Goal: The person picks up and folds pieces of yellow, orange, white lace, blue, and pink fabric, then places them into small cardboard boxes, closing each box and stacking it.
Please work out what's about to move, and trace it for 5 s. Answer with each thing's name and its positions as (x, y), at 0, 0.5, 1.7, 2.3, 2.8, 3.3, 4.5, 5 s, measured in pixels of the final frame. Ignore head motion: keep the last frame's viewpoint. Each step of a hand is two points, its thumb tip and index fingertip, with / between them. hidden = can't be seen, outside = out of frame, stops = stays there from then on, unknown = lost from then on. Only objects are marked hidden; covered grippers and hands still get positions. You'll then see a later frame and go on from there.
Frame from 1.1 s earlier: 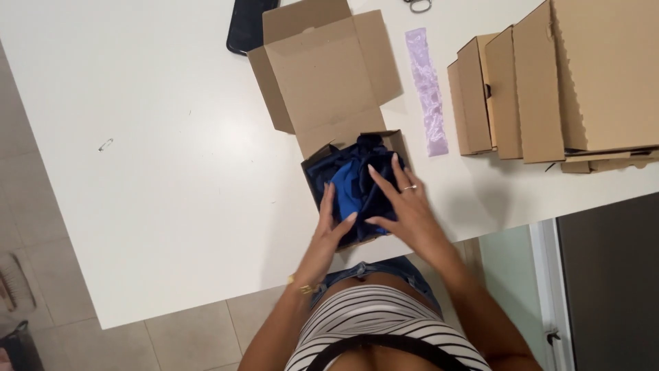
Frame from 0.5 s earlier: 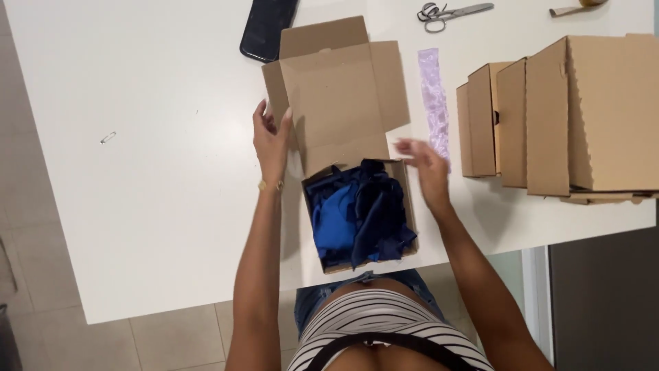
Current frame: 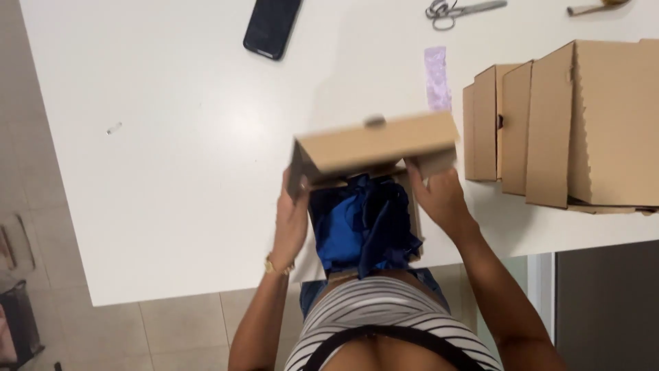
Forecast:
cardboard box with blue fabric: (366, 196) (378, 236) (368, 223) (479, 165) outside (629, 121) stops
cardboard box with pink fabric: hidden hidden outside outside outside outside (492, 280) (348, 278)
left hand: (308, 174)/(300, 150) (331, 238)/(312, 204) (351, 283)/(356, 255) (436, 279)/(402, 211) outside outside (459, 335)/(443, 288) (303, 329)/(289, 270)
right hand: (399, 152)/(415, 171) (415, 213)/(405, 176) (417, 261)/(411, 247) (603, 296)/(628, 247) outside outside (526, 323)/(534, 301) (420, 296)/(408, 245)

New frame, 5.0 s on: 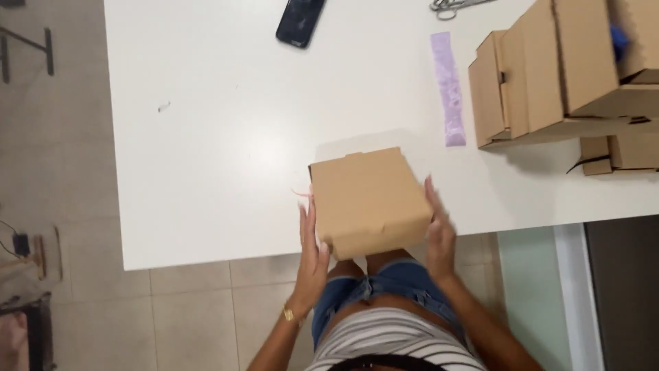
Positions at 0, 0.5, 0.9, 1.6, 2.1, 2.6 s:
cardboard box with pink fabric: (369, 201) (357, 173) (355, 164) (338, 157) (359, 105) (359, 105)
bunch of pink satin fabric: hidden (359, 191) (359, 181) (438, 127) (235, 113) (231, 105)
left hand: (326, 240)/(312, 199) (301, 101)/(283, 77) (333, 179)/(327, 151) (328, 176)/(314, 145) (265, 203)/(276, 189) (242, 121)/(243, 88)
right hand: (439, 215)/(426, 180) (389, 102)/(402, 65) (360, 220)/(334, 180) (423, 189)/(434, 160) (267, 159)/(263, 128) (278, 84)/(279, 76)

